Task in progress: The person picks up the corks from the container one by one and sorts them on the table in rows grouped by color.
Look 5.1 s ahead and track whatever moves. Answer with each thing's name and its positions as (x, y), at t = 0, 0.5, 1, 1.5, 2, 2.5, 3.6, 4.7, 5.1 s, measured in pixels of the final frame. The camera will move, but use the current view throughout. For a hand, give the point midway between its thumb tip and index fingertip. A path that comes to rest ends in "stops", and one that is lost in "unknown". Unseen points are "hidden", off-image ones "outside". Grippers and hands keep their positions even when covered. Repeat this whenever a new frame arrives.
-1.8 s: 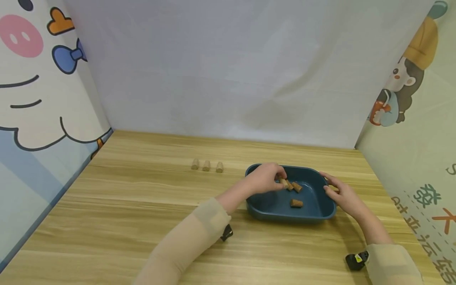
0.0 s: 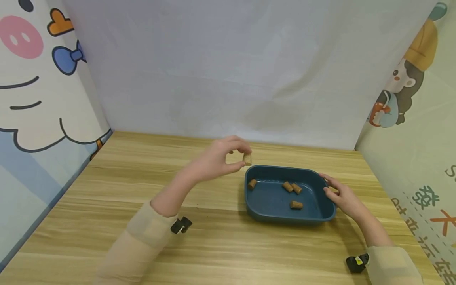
light tan cork: (247, 159) (219, 152) (200, 147) (190, 147) (184, 153) (183, 162) (183, 165) hidden hidden
left hand: (244, 159) (219, 152) (200, 146) (190, 145) (185, 151) (184, 158) (184, 160) (201, 155) (213, 155)

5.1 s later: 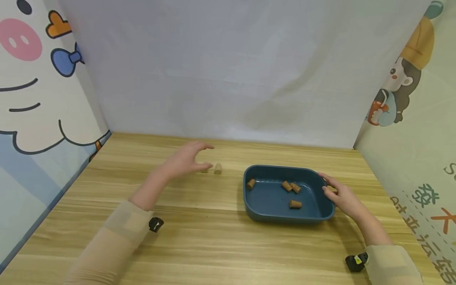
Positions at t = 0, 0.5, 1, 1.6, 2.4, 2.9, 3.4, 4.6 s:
dark brown cork: (251, 184) (251, 184) (251, 184) (251, 184) (251, 184) (251, 184) (254, 182) (249, 166)
left hand: (212, 155) (229, 160) (245, 165) (253, 174) (251, 180) (249, 182) (251, 179) (246, 166)

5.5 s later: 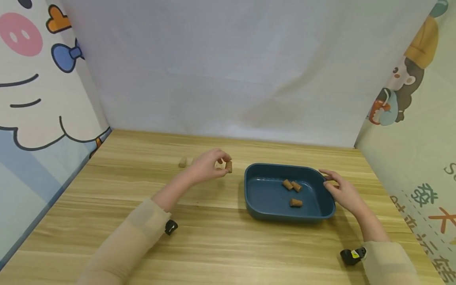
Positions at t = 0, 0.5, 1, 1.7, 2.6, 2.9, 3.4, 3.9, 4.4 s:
dark brown cork: (229, 167) (221, 172) (219, 176) (219, 179) stops
left hand: (227, 165) (220, 170) (218, 174) (217, 177) (217, 176) (217, 173) (229, 167) (252, 171) (274, 179)

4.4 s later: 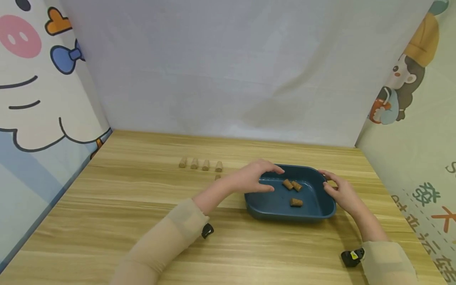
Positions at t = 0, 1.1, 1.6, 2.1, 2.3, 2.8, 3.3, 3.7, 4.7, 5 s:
dark brown cork: (296, 203) (296, 203) (297, 204) (300, 211) (300, 212) (299, 212) (292, 205) (282, 196) (259, 180) (249, 173)
left hand: (273, 179) (291, 199) (290, 202) (293, 207) (293, 209) (293, 210) (286, 204) (277, 195) (256, 180) (247, 174)

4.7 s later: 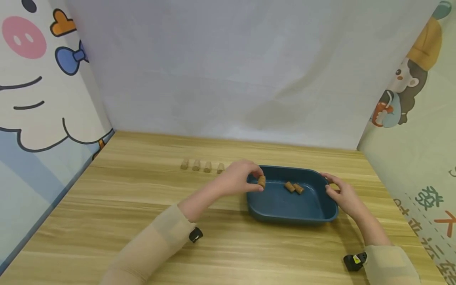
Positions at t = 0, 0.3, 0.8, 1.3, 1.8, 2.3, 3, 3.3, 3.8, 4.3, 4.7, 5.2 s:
dark brown cork: (261, 182) (252, 175) (234, 170) (216, 168) (208, 170) (207, 175) (206, 180) stops
left hand: (259, 182) (250, 176) (232, 170) (216, 168) (208, 170) (207, 175) (205, 179) (206, 179) (206, 179) (206, 179) (207, 172) (219, 165)

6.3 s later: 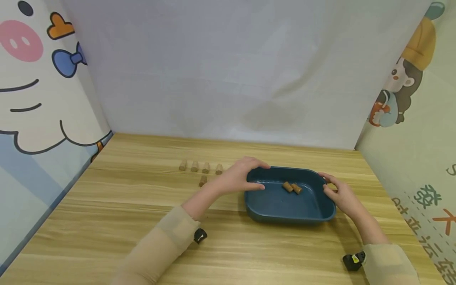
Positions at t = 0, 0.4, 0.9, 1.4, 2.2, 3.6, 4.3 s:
dark brown cork: (287, 187) (287, 187) (287, 187) (287, 187) (288, 188) (283, 189) (273, 177)
left hand: (263, 176) (275, 181) (281, 186) (283, 189) (284, 189) (280, 189) (271, 177)

